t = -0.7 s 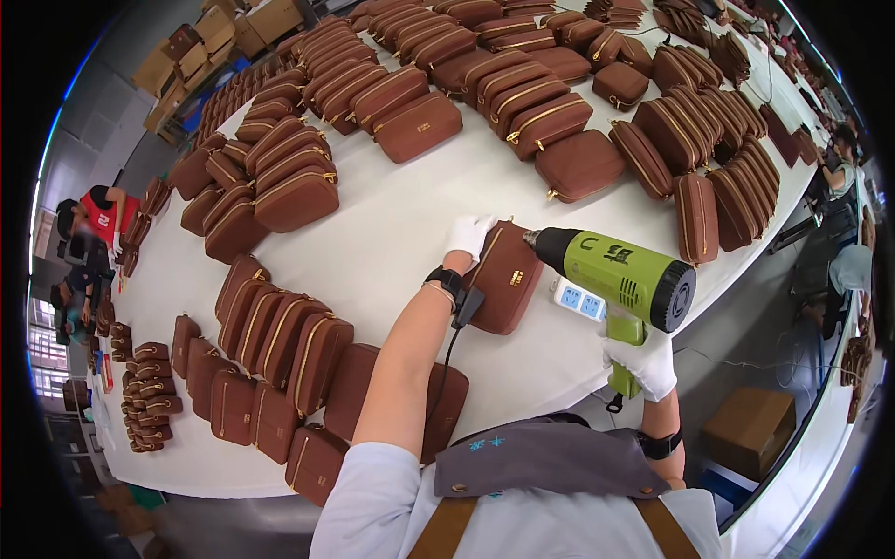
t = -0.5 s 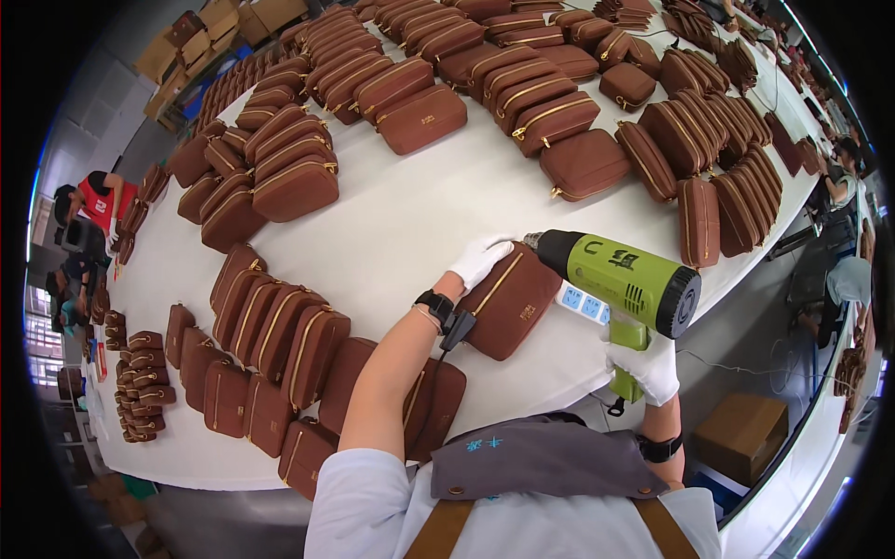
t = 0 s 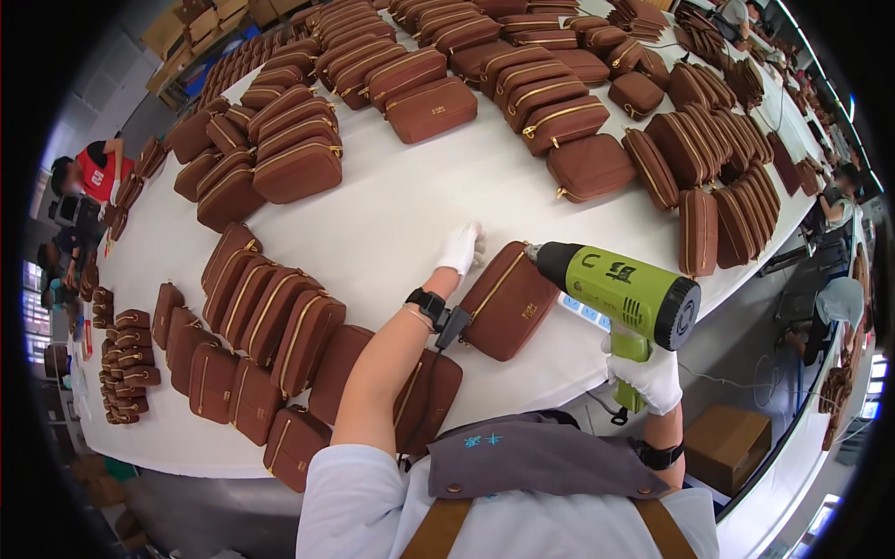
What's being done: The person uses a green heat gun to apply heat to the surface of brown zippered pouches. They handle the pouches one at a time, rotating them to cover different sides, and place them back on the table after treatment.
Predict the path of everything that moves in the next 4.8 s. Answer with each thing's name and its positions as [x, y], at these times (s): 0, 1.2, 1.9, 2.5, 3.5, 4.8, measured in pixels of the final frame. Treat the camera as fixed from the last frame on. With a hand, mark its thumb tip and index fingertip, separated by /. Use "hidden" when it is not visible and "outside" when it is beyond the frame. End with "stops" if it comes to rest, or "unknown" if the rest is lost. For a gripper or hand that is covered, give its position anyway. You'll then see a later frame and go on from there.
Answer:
green heat gun: [621, 289] [621, 326] [656, 339] [624, 364] [638, 340] [631, 354]
brown zippered pouch: [509, 300] [513, 324] [499, 293] [498, 286] [518, 275] [501, 269]
left hand: [482, 227]/[488, 239] [514, 280]/[500, 272] [473, 342]/[460, 276] [470, 321]/[453, 282] [492, 278]/[482, 281] [450, 265]/[446, 255]
right hand: [611, 362]/[615, 321] [614, 399]/[619, 356] [635, 410]/[644, 374] [615, 435]/[621, 394] [627, 414]/[632, 378] [615, 423]/[622, 391]

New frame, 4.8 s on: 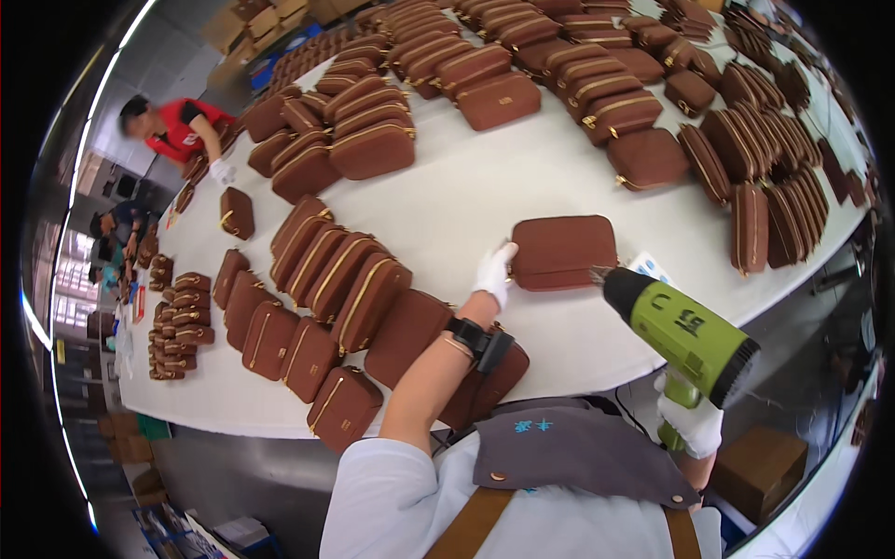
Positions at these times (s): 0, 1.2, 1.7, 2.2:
green heat gun: [681, 334] [666, 294] [665, 283] [695, 266]
brown zippered pouch: [562, 253] [574, 257] [580, 256] [587, 258]
left hand: [515, 243]/[511, 236] [543, 240]/[538, 240] [559, 239]/[547, 246] [588, 229]/[568, 211]
right hand: [662, 404]/[671, 372] [654, 365]/[662, 333] [656, 350]/[664, 318] [678, 331]/[687, 303]

